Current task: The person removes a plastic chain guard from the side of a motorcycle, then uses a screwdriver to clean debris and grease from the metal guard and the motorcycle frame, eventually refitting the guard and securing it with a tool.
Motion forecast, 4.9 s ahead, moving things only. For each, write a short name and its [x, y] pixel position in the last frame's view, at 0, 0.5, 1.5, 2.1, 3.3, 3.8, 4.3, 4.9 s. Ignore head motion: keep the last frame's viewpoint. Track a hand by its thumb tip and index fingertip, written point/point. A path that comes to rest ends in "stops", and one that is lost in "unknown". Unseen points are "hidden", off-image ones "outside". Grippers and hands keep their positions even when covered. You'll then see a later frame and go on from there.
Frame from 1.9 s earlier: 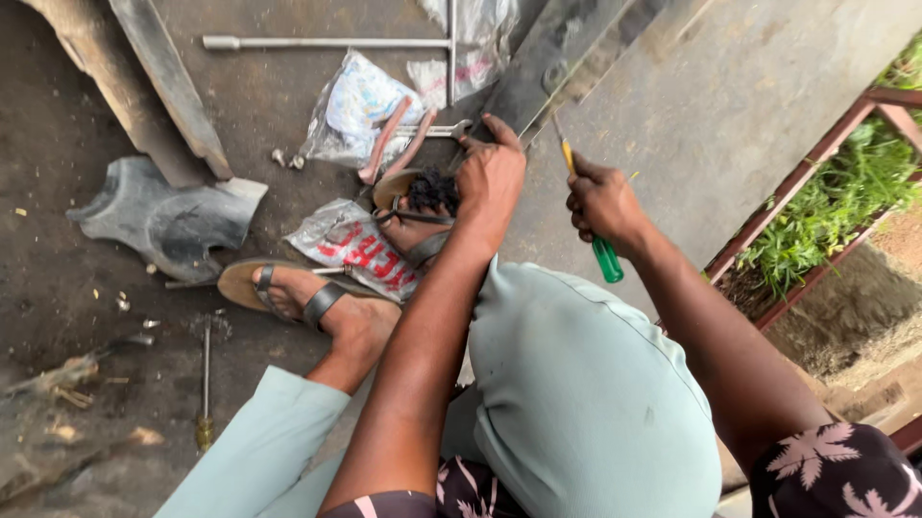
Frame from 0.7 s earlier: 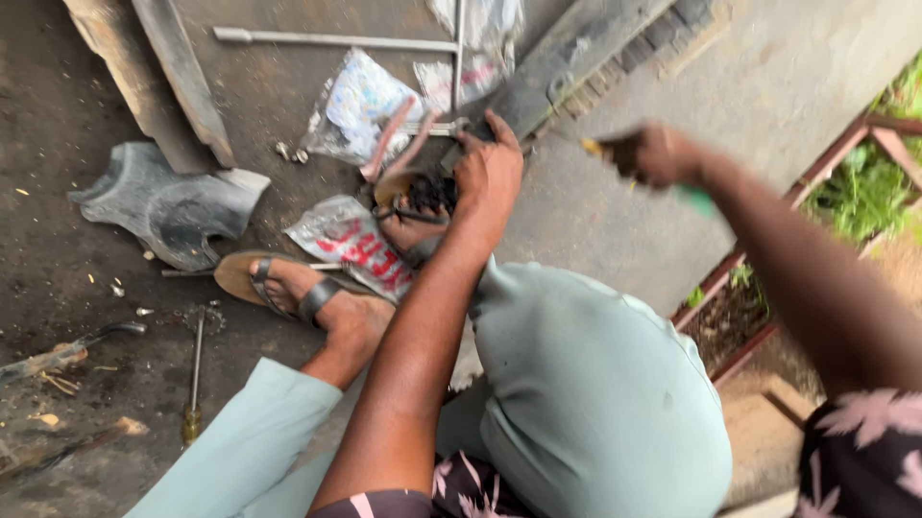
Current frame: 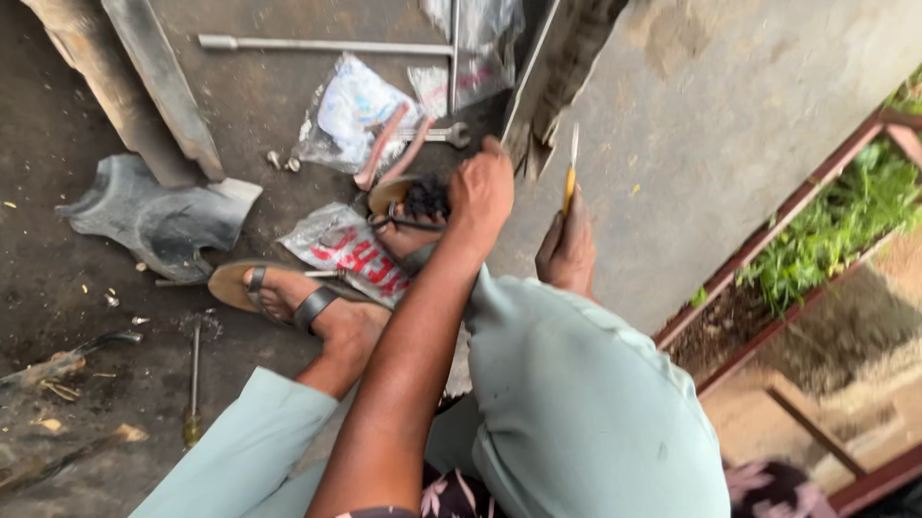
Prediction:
screwdriver with green handle and yellow shaft: [568, 201] [600, 192] [483, 70] [435, 34] [445, 137] [483, 109] [485, 51] [433, 32]
dusty grey chain guard half with rounded cup end: [569, 43] [542, 38] outside [414, 14] [474, 16] outside outside outside
left hand: [494, 160]/[488, 157] [475, 158]/[462, 149] [372, 112]/[359, 87] [374, 105]/[359, 85] [346, 82]/[327, 93] [340, 96]/[353, 96] [336, 92]/[345, 92] [345, 95]/[357, 96]
right hand: [575, 208]/[588, 180] [596, 229]/[604, 169] [500, 75]/[463, 59] [432, 61]/[443, 37] [444, 157]/[438, 115] [491, 136]/[477, 95] [498, 64]/[497, 44] [445, 33]/[469, 11]

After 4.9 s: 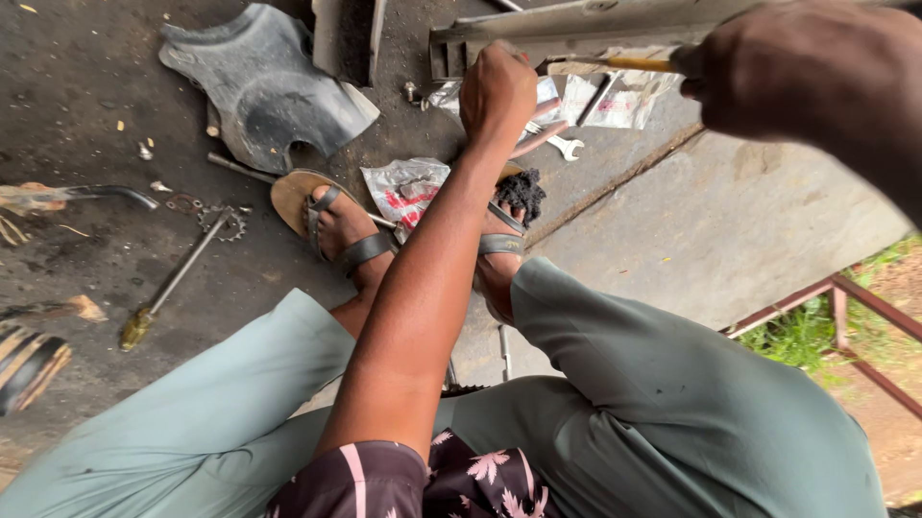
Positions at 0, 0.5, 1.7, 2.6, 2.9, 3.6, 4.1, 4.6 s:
screwdriver with green handle and yellow shaft: [684, 65] [670, 116] [631, 141] [621, 132] [661, 148] [649, 160] [630, 158] [657, 174]
dusty grey chain guard half with rounded cup end: [663, 26] [693, 83] [695, 105] [703, 103] [705, 98] [686, 93] [678, 88] [651, 80]
left hand: [517, 60]/[522, 68] [522, 56]/[519, 61] [522, 60]/[519, 63] [521, 53]/[519, 55] [514, 53]/[515, 57] [528, 50]/[531, 75] [524, 68]/[523, 88] [551, 84]/[553, 105]
right hand: [707, 74]/[721, 68] [706, 134]/[681, 106] [657, 158]/[641, 116] [650, 155]/[632, 111] [649, 174]/[648, 134] [652, 171]/[654, 152] [644, 178]/[647, 173] [667, 199]/[668, 184]

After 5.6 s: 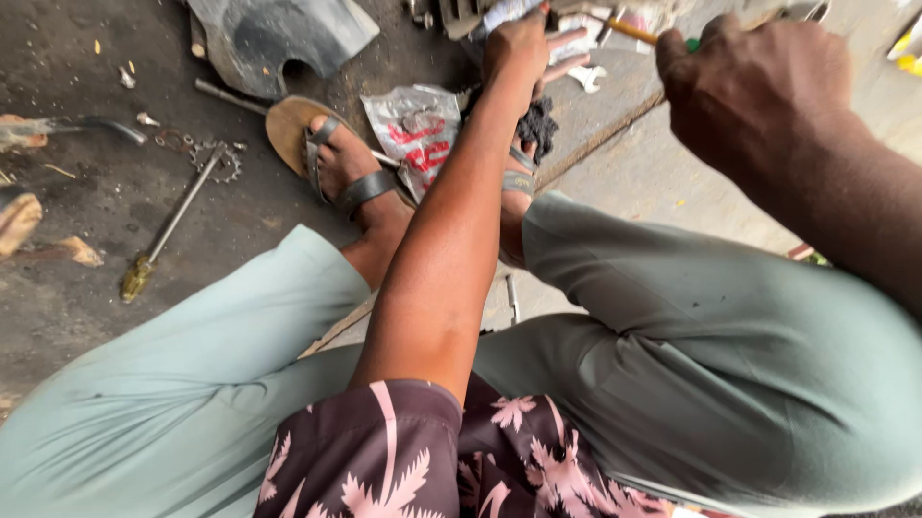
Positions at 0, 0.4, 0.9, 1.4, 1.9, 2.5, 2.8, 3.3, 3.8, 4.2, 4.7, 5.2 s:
screwdriver with green handle and yellow shaft: [668, 42] [670, 40] [659, 48] [697, 74] [661, 64] [649, 72] [640, 95] [622, 117] [684, 101] [680, 79] [672, 52] [637, 151]
dusty grey chain guard half with rounded cup end: [634, 7] [621, 12] [670, 2] outside outside [661, 19] [644, 17] [598, 16] [475, 17] [467, 24] outside [663, 11]
left hand: [535, 10]/[551, 0] [540, 5]/[555, 27] outside/[551, 28] [551, 18]/[556, 29] [536, 19]/[549, 40] [563, 42]/[541, 50] [533, 39]/[532, 25] [527, 28]/[532, 56] outside/[553, 10] [535, 11]/[559, 28] [551, 16]/[562, 59] [569, 56]/[556, 80]
right hand: [691, 60]/[692, 30] [679, 37]/[683, 30] [681, 62]/[683, 42] [711, 99]/[709, 68] [674, 91]/[671, 65] [664, 87]/[661, 77] [652, 123]/[646, 99] [627, 140]/[635, 98] [690, 124]/[688, 94] [688, 113]/[686, 84] [686, 72]/[682, 55] [645, 147]/[624, 145]

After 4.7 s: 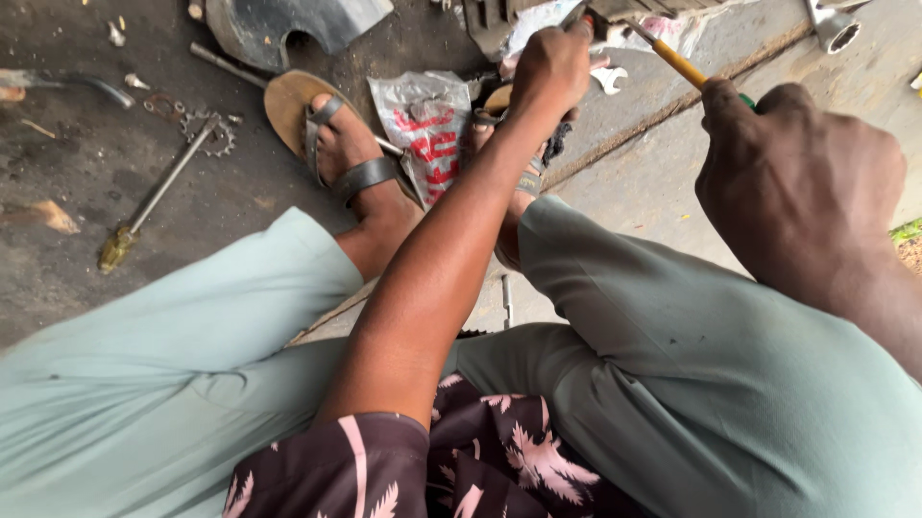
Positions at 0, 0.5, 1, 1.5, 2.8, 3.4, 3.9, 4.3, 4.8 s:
screwdriver with green handle and yellow shaft: [712, 86] [643, 176] [763, 210] [640, 142] [595, 169] stops
dusty grey chain guard half with rounded cup end: [627, 7] [697, 30] outside outside outside [674, 101] [699, 101] outside outside
left hand: [581, 20]/[586, 66] [593, 64]/[576, 86] outside outside [596, 102]/[583, 29] [595, 124]/[617, 38] [640, 94]/[681, 43] [767, 113]/[780, 81] outside
right hand: [722, 109]/[719, 88] [663, 175]/[641, 168] [805, 245]/[832, 193] [716, 160]/[757, 126] [814, 72]/[896, 65] [663, 148]/[691, 161] [650, 147]/[628, 132] [841, 138]/[857, 104] outside/[903, 59]

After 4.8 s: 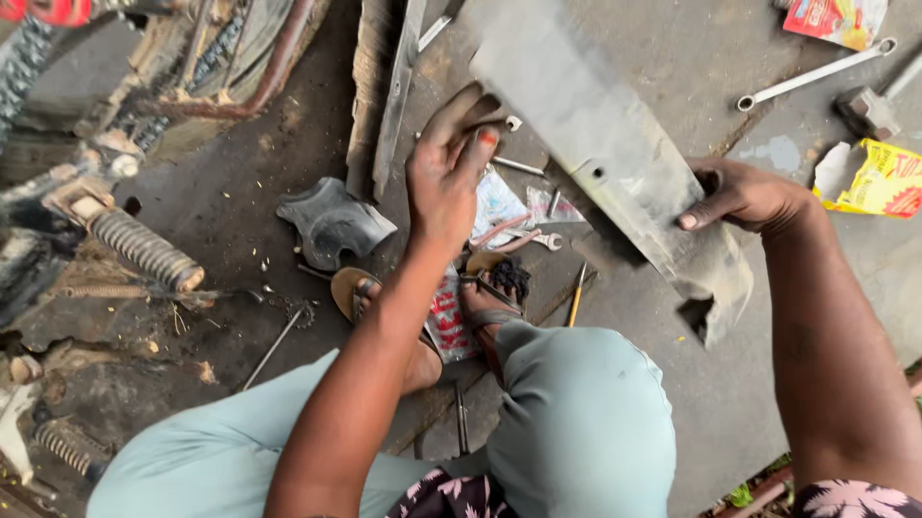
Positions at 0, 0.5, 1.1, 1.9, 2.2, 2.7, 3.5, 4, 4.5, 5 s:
dusty grey chain guard half with rounded cup end: [605, 151] [625, 156] [556, 162] [572, 129] [587, 145] [592, 150] [538, 148] [477, 193] stops
long curved grey-black chain guard half: [385, 65] [385, 65] [385, 65] [385, 65] [385, 65] [385, 65] [422, 76] [416, 84] [404, 100] [418, 116]
left hand: [494, 139]/[484, 102] [527, 146]/[516, 98] [537, 135]/[515, 84] [380, 233]/[358, 214] [373, 221]/[356, 205] [404, 199]/[392, 176] [378, 200]/[376, 201] [368, 197]/[367, 198] [358, 199]/[357, 204] [347, 229]/[348, 210]
right hand: [684, 224]/[652, 182] [687, 231]/[643, 206] [671, 241]/[627, 219] [619, 155]/[628, 110] [636, 185]/[636, 144] [620, 188]/[633, 149] [549, 193]/[566, 160] [524, 222]/[514, 207] [507, 220]/[501, 213] [494, 179]/[501, 170]

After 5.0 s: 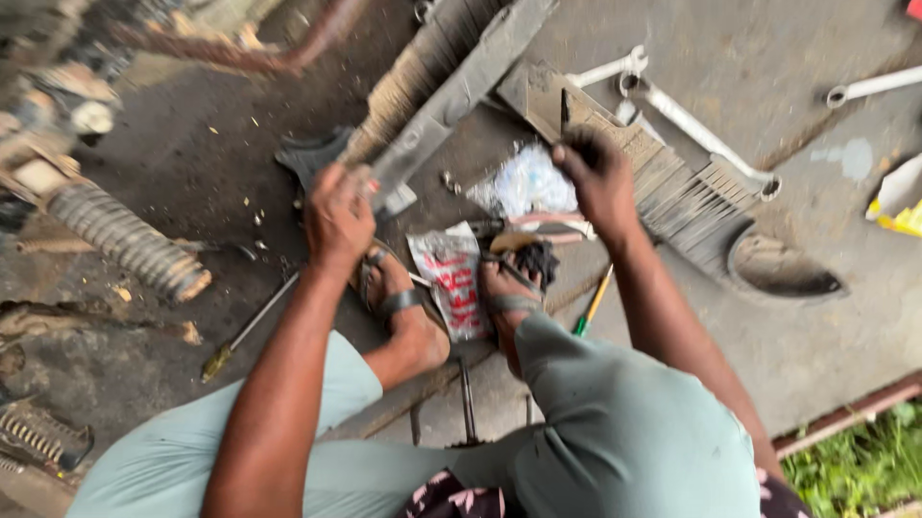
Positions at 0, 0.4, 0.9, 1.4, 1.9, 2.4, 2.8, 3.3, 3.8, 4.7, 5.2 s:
long curved grey-black chain guard half: [468, 50] [433, 78] [566, 223] outside [621, 16] [413, 18] [348, 1] [119, 42] [75, 133] outside [6, 289]
left hand: [364, 192]/[368, 169] [340, 168]/[340, 145] [337, 240]/[323, 208] [183, 450]/[134, 406] [245, 346]/[233, 307] [350, 343]/[320, 294] [322, 291]/[302, 268] [111, 305]/[152, 249] [99, 280]/[105, 259] [17, 299]/[73, 237] [30, 320]/outside
right hand: [557, 157]/[565, 143] [553, 221]/[561, 203] [658, 123]/[612, 91] outside outside [493, 18]/outside [394, 15]/[351, 17] outside [262, 16]/[221, 11] [208, 82]/[211, 79] unknown

